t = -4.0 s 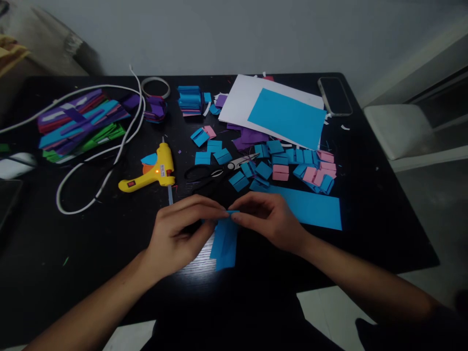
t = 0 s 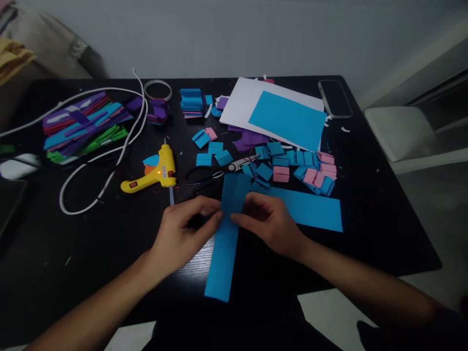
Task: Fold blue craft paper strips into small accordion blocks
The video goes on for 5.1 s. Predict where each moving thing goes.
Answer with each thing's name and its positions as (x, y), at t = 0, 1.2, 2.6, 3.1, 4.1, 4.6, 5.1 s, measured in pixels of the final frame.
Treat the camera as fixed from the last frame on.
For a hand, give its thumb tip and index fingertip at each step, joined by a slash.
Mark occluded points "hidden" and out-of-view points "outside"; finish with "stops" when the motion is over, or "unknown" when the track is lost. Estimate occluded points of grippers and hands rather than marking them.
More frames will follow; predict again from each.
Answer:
creased blue paper strip: (227, 234) (229, 239) (228, 239) (221, 237) (218, 231) (223, 216) (225, 215)
left hand: (220, 213)/(223, 214) (225, 217)/(226, 219) (224, 214)/(223, 219) (218, 213)/(221, 206) (225, 216)/(223, 211) (226, 226)/(227, 205) (223, 221)/(226, 207)
right hand: (229, 220)/(232, 213) (230, 220)/(229, 216) (232, 222)/(229, 210) (237, 219)/(223, 204) (232, 222)/(224, 204) (233, 216)/(228, 195) (235, 211)/(231, 197)

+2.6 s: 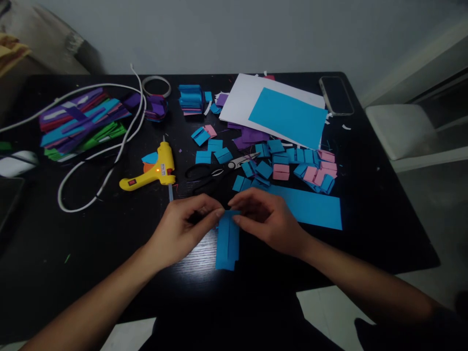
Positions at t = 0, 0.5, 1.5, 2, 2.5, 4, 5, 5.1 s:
creased blue paper strip: (227, 237) (221, 235) (218, 229) (223, 213) (224, 213) (225, 246) (237, 241) (233, 243)
left hand: (224, 212)/(223, 216) (218, 210)/(221, 204) (224, 213)/(223, 209) (225, 223)/(227, 203) (223, 219)/(226, 205) (215, 226)/(239, 216) (222, 226)/(229, 219) (222, 227)/(230, 220)
right hand: (232, 220)/(229, 208) (236, 216)/(223, 202) (232, 219)/(224, 202) (233, 214)/(228, 193) (234, 209)/(230, 195) (233, 216)/(232, 204) (231, 220)/(230, 212) (230, 225)/(228, 213)

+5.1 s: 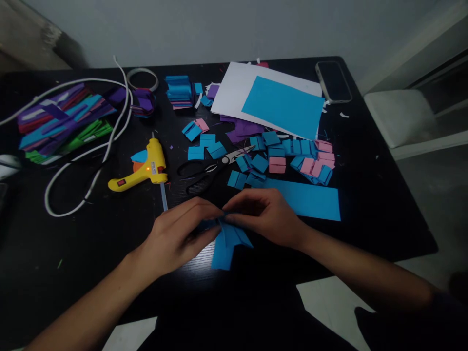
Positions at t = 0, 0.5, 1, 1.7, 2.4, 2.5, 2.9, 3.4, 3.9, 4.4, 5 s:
left hand: (216, 225)/(223, 218) (217, 225)/(220, 214) (216, 214)/(223, 212) (219, 218)/(222, 214) (218, 228)/(227, 215) (217, 227)/(227, 215) (218, 229)/(227, 217) (218, 231)/(226, 223) (220, 238)/(228, 229) (219, 232)/(223, 226) (216, 231)/(220, 221)
right hand: (224, 222)/(222, 211) (225, 217)/(226, 212) (229, 216)/(225, 215) (226, 220)/(225, 219) (224, 222)/(228, 206) (223, 223)/(228, 207) (223, 226)/(228, 209) (226, 229)/(227, 213) (229, 229)/(225, 213) (233, 221)/(223, 209) (236, 236)/(231, 236)

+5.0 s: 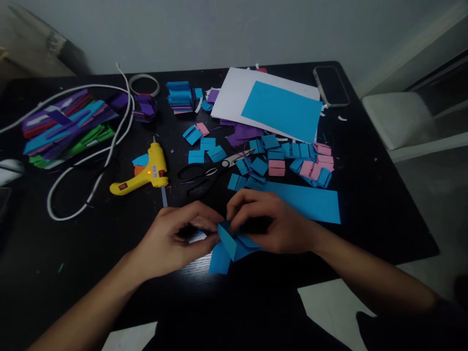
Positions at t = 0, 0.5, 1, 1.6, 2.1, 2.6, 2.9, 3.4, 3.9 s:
creased blue paper strip: (230, 246) (232, 241) (229, 261) (229, 261) (226, 261) (216, 258) (215, 258) (212, 257) (218, 260)
left hand: (216, 234)/(221, 224) (207, 237)/(216, 226) (218, 243)/(221, 236) (220, 240)/(224, 238) (217, 233)/(219, 233) (216, 230)/(216, 227) (214, 230)/(215, 228) (213, 228)/(216, 227) (219, 235)/(218, 224)
right hand: (236, 239)/(231, 239) (234, 242)/(240, 229) (231, 245)/(232, 243) (233, 240)/(230, 240) (227, 243)/(225, 232) (229, 236)/(227, 232) (230, 238)/(228, 234) (228, 238)/(232, 234) (229, 245)/(220, 237)

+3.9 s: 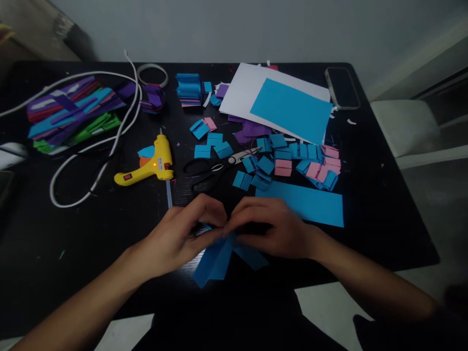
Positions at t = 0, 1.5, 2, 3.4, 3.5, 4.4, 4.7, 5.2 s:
creased blue paper strip: (222, 255) (227, 261) (228, 269) (232, 249) (231, 242) (234, 226) (226, 230) (230, 202)
left hand: (223, 232)/(223, 220) (223, 241)/(228, 246) (223, 244)/(228, 249) (205, 226)/(227, 221) (197, 242)/(228, 223) (220, 221)/(228, 220) (208, 218)/(219, 228) (216, 200)/(219, 205)
right hand: (233, 241)/(225, 233) (231, 246)/(227, 237) (230, 247)/(225, 241) (235, 244)/(236, 231) (237, 238)/(239, 225) (235, 223)/(239, 206) (247, 197)/(244, 207) (234, 205)/(237, 211)

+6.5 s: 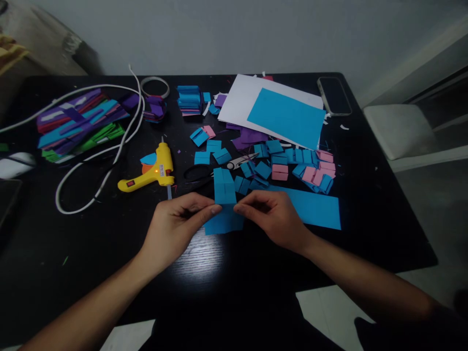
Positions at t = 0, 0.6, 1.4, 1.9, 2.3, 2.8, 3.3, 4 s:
creased blue paper strip: (225, 206) (232, 206) (221, 198) (233, 209) (230, 222) (232, 228) (234, 234) (235, 242)
left hand: (220, 207)/(217, 211) (220, 207)/(219, 216) (209, 204)/(209, 207) (212, 210)/(213, 197) (224, 211)/(220, 210) (215, 213)/(222, 213) (220, 222)/(226, 209) (226, 217)/(221, 227)
right hand: (231, 210)/(233, 212) (230, 208)/(242, 220) (244, 192)/(232, 199) (239, 200)/(235, 208) (229, 222)/(232, 209) (232, 220)/(233, 215) (225, 223)/(228, 225) (224, 236)/(228, 234)

